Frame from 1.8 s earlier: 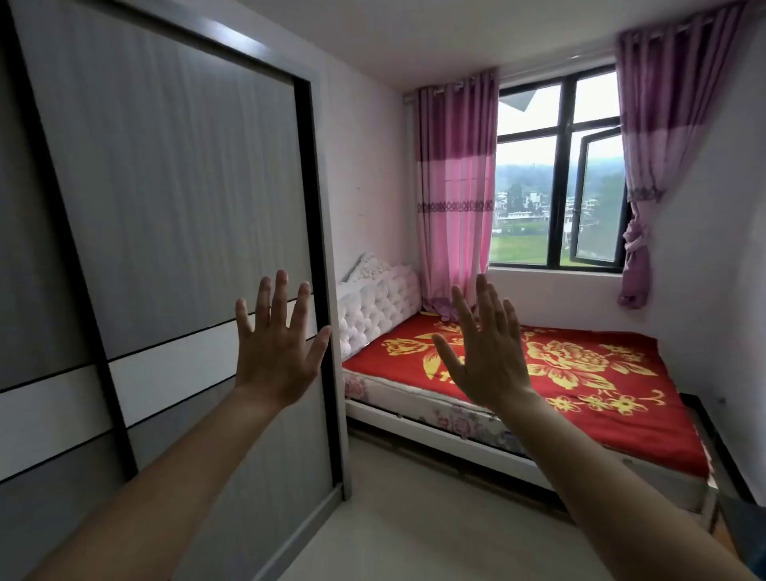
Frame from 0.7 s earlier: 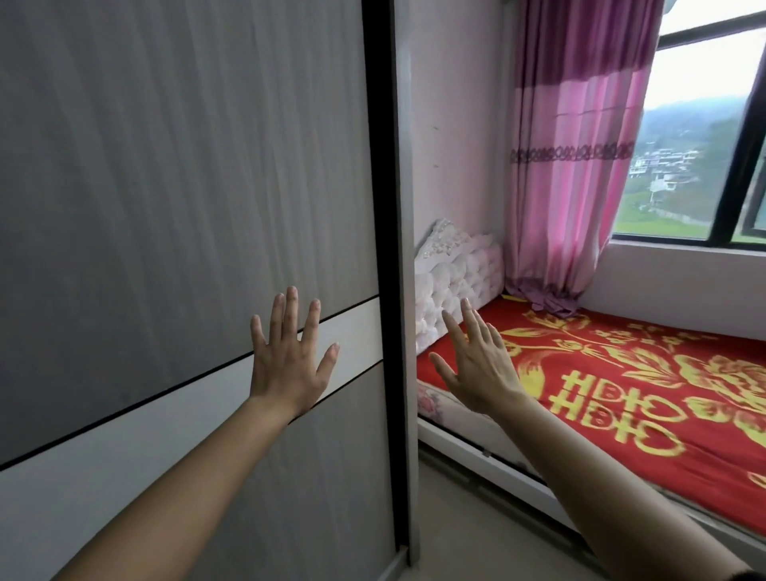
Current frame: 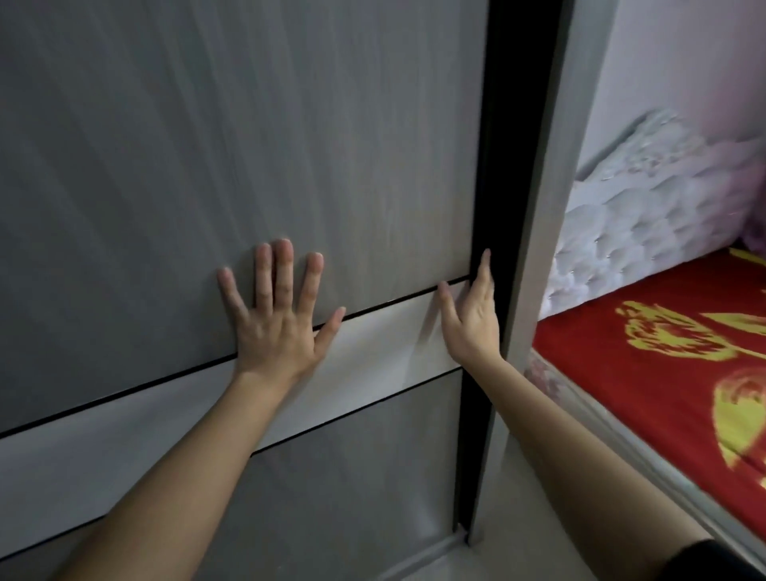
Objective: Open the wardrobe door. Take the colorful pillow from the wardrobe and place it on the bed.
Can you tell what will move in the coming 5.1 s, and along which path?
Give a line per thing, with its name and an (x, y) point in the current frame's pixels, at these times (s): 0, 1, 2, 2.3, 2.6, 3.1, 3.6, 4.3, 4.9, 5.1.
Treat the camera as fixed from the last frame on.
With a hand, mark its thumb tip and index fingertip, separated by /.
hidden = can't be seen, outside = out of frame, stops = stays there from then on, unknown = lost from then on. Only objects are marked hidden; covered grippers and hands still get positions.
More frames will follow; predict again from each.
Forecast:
gray sliding wardrobe door with white stripe: (263, 311) (132, 344) outside outside outside outside stops
left hand: (340, 306)/(310, 253) (217, 346)/(171, 294) outside outside outside outside (249, 453)/(254, 405) (326, 433)/(319, 411) (338, 528)/(333, 493) (340, 532)/(333, 494)
right hand: (442, 282)/(487, 250) (353, 325)/(391, 288) (59, 487)/(23, 410) outside outside (122, 432)/(123, 395) (365, 457)/(377, 420) (385, 427)/(393, 412) (372, 511)/(392, 509) (367, 485)/(373, 489)

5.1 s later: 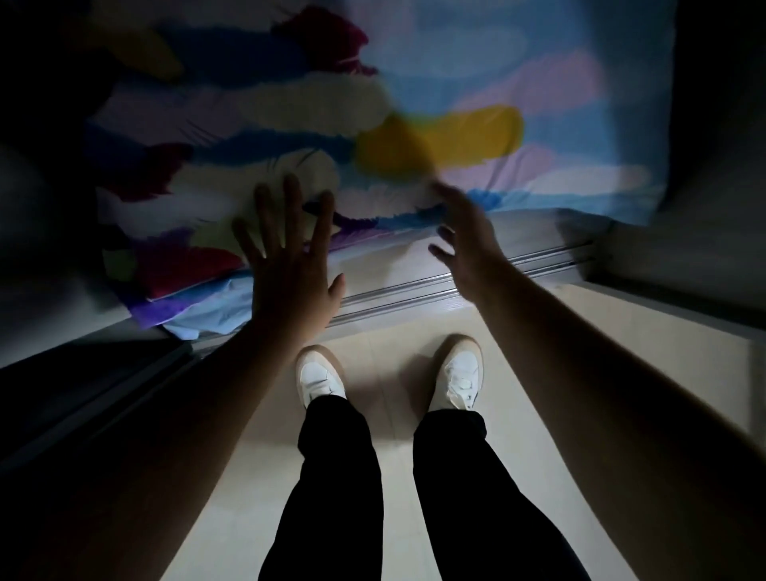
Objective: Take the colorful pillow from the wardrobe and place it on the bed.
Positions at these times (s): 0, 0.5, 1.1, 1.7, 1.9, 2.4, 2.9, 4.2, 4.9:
colorful patterned pillow: (377, 102) (391, 71) (448, 53) (659, 473) outside hidden hidden hidden hidden
left hand: (343, 278)/(323, 195) (346, 271)/(297, 149) (262, 247)/(286, 70) unknown
right hand: (427, 190)/(434, 193) (462, 169)/(460, 180) (490, 232)/(547, 5) unknown

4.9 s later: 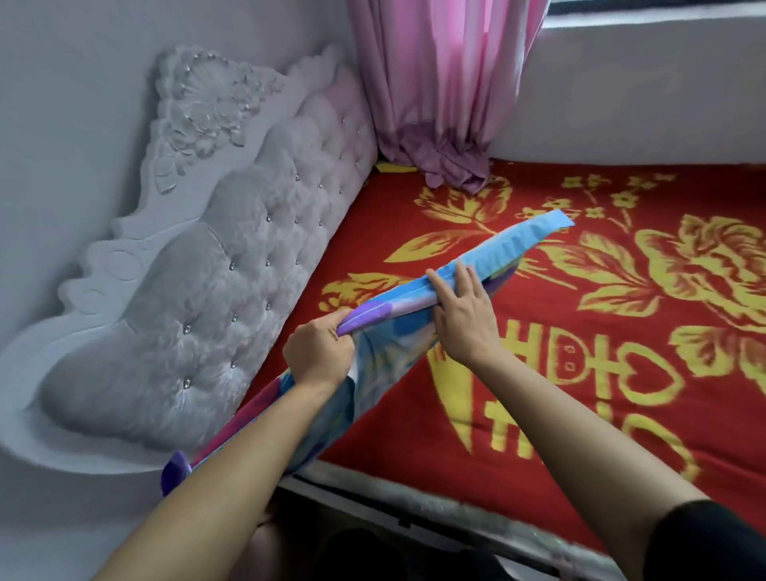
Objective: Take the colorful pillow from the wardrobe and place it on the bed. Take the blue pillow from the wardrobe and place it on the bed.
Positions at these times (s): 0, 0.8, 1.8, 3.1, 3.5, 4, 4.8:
colorful patterned pillow: (385, 341) (386, 300) (377, 312) (367, 279) (370, 301) stops
left hand: (340, 335)/(353, 305) (341, 260)/(340, 251) (306, 331)/(302, 340) (318, 333)/(313, 321) (323, 257)/(309, 233) (259, 204)/(198, 128) unknown
right hand: (438, 303)/(436, 271) (386, 257)/(395, 255) (388, 346)/(408, 358) (376, 336)/(396, 317) (405, 264)/(427, 230) (447, 208)/(487, 119) unknown

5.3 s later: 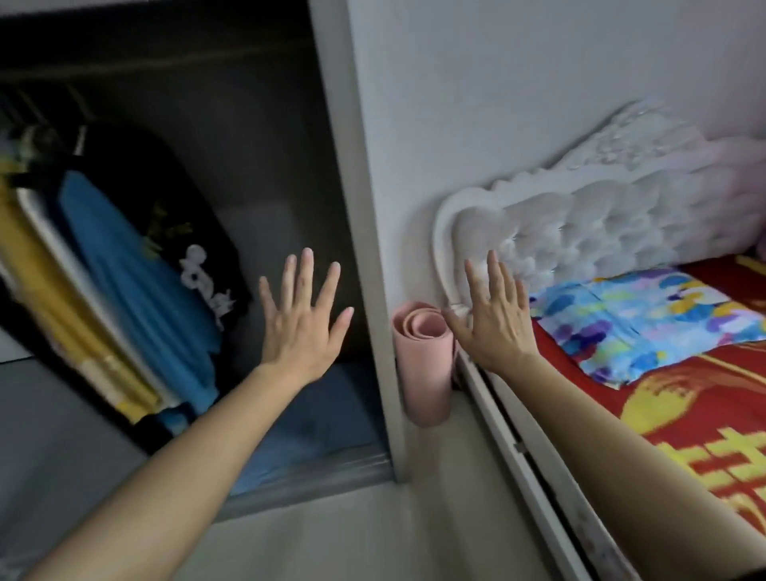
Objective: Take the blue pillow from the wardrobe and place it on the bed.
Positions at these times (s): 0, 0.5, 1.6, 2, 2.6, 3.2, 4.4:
plain blue pillow: (314, 419) (314, 419) (314, 419) (314, 419) (314, 419) (312, 420) (244, 444)
left hand: (346, 311)/(330, 268) (112, 362)/(93, 317) (244, 354)/(237, 333) (269, 395)/(266, 377) (297, 461)/(292, 434) (275, 436)/(284, 419) (226, 419)/(223, 418)
right hand: (447, 312)/(473, 261) (240, 346)/(259, 292) (293, 352)/(304, 324) (300, 400)/(309, 374) (320, 433)/(337, 439) (315, 424)/(313, 430) (268, 450)/(290, 395)

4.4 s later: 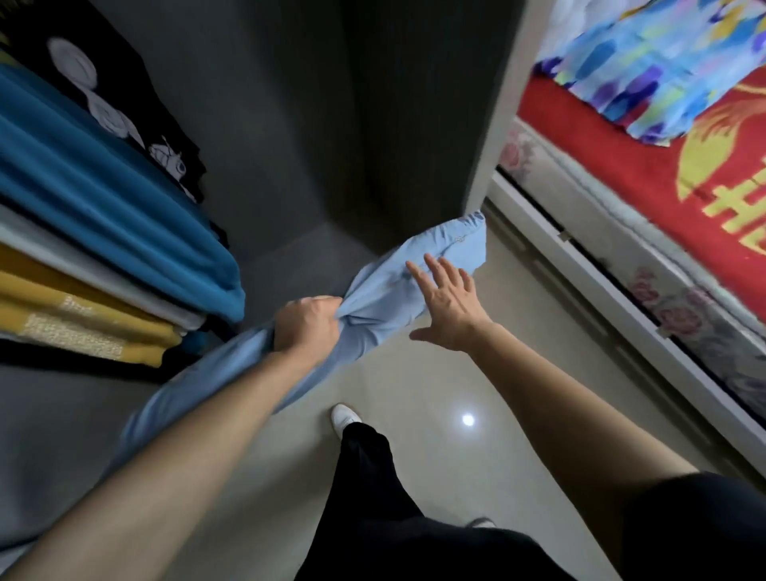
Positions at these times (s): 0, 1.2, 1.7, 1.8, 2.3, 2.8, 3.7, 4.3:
plain blue pillow: (329, 335) outside outside outside outside outside outside (677, 56)
left hand: (334, 319)/(328, 319) outside outside outside outside outside outside (660, 23)/(654, 16)
right hand: (410, 334)/(410, 258) outside outside outside outside outside outside (665, 33)/(686, 29)

